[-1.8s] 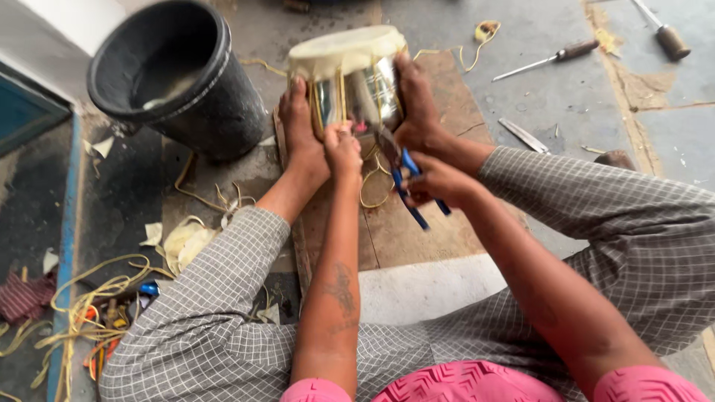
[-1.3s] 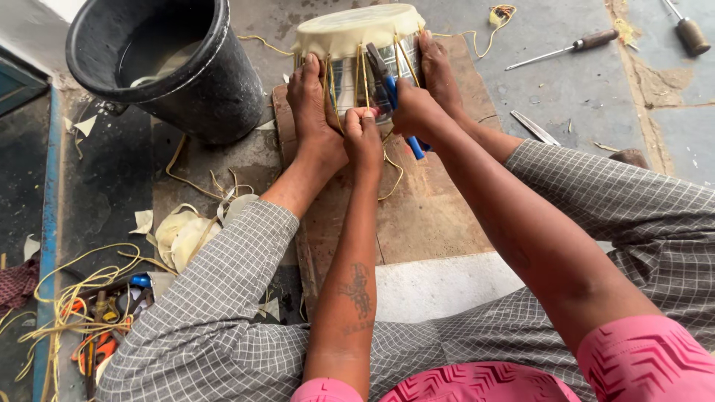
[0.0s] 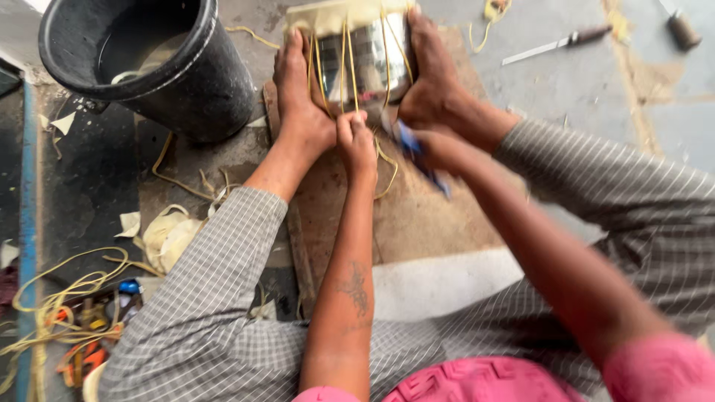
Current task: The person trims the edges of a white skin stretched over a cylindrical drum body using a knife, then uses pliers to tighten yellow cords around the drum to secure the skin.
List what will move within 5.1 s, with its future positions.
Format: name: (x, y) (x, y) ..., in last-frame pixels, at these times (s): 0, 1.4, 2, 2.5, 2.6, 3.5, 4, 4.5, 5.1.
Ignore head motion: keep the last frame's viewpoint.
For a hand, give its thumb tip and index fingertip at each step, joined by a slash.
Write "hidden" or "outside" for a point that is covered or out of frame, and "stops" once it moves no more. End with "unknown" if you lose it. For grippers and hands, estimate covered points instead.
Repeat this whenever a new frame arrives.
metal drum with white skin: (351, 54) (362, 56) (361, 50) (360, 69) (353, 61) (363, 71) (351, 49) (351, 51) (356, 57)
blue-handled pliers: (411, 147) (441, 208) (441, 208) (441, 208) (441, 208) (421, 147) (383, 74) (387, 55) (419, 162)
yellow lacing cord: (356, 106) (382, 116) (379, 88) (376, 121) (368, 93) (367, 117) (360, 94) (362, 99) (360, 110)
left hand: (292, 34)/(319, 30) (309, 29)/(337, 35) (328, 59)/(326, 44) (286, 45)/(313, 43) (282, 49)/(312, 41) (320, 82)/(315, 69) (356, 100)/(292, 56) (335, 59)/(308, 29) (349, 102)/(356, 103)
right hand: (410, 149)/(403, 140) (382, 146)/(384, 152) (386, 90)/(396, 73) (411, 189)/(399, 166) (429, 205)/(419, 186) (413, 164)/(412, 143) (379, 92)/(391, 70) (388, 75)/(386, 61) (427, 166)/(416, 158)

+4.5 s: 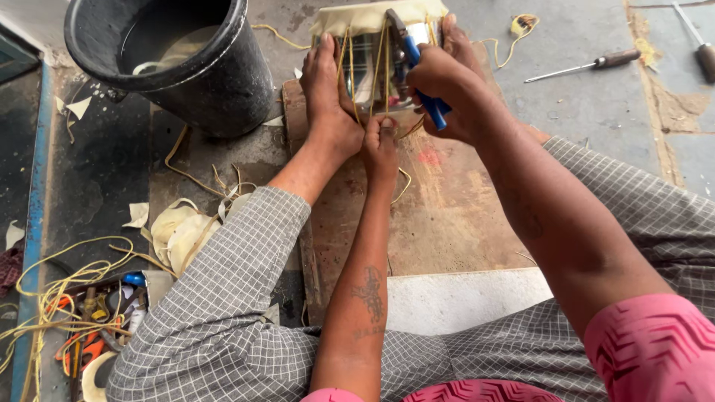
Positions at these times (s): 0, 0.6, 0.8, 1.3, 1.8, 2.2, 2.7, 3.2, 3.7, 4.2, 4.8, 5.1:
metal drum with white skin: (378, 58) (380, 64) (384, 68) (384, 63) (384, 59) (380, 57) (374, 60) (373, 77) (392, 80) (371, 65) (364, 64) (364, 57)
blue-handled pliers: (414, 65) (434, 172) (445, 248) (439, 232) (439, 232) (439, 232) (439, 232) (439, 232) (439, 230) (440, 136) (404, 83) (398, 75)
yellow lacing cord: (384, 106) (380, 117) (379, 117) (384, 111) (391, 115) (400, 121) (396, 121) (390, 135) (397, 113) (381, 103) (376, 108) (375, 112)
left hand: (365, 66)/(338, 34) (369, 109)/(376, 109) (378, 128)/(378, 130) (385, 123)/(384, 125) (390, 122)/(389, 126) (395, 125)/(389, 126) (400, 130)/(397, 141) (387, 107)/(394, 113) (393, 117)/(346, 75) (380, 110)/(319, 59) (368, 113)/(316, 58) (346, 66)/(303, 44)
right hand: (410, 84)/(409, 70) (440, 176)/(428, 167) (450, 258)/(444, 249) (435, 70)/(450, 44) (402, 128)/(409, 126) (412, 151)/(417, 156) (415, 94)/(420, 70) (401, 193)/(396, 172) (452, 237)/(442, 227) (436, 154)/(428, 130) (413, 92)/(408, 56) (404, 76)/(411, 41)

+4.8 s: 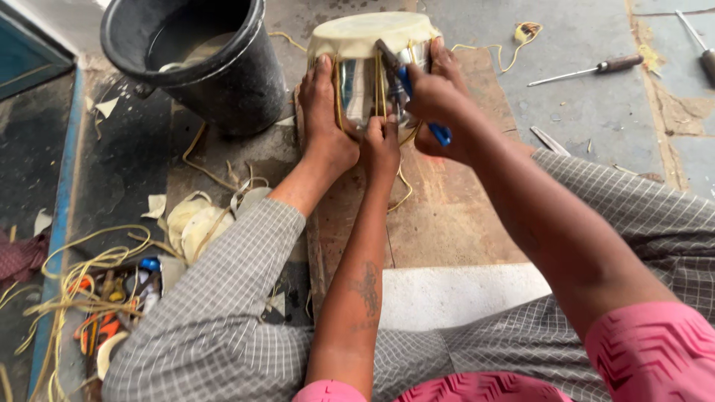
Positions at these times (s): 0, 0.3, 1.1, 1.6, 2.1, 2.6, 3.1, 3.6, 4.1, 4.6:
metal drum with white skin: (371, 67) (371, 61) (376, 46) (385, 56) (374, 58) (380, 59) (380, 60) (384, 74) stops
blue-handled pliers: (409, 87) (404, 79) (422, 121) (433, 223) (433, 223) (433, 223) (433, 223) (433, 223) (433, 223) (440, 222)
yellow lacing cord: (381, 109) (381, 113) (381, 106) (383, 114) (382, 109) (392, 118) (401, 133) (402, 115) (398, 112) (383, 128)
left hand: (373, 113)/(326, 59) (353, 68)/(315, 46) (361, 58)/(340, 29) (333, 41)/(345, 44) (334, 32)/(346, 45) (335, 36)/(349, 48) (356, 79)/(378, 98) (393, 125)/(342, 71) (318, 59)/(343, 60) (379, 131)/(384, 138)
right hand: (418, 96)/(415, 61) (410, 80)/(418, 48) (398, 104)/(400, 96) (419, 71)/(424, 45) (411, 83)/(423, 67) (405, 145)/(405, 155) (399, 176)/(405, 181) (408, 85)/(410, 94) (425, 220)/(416, 192) (437, 236)/(436, 230)

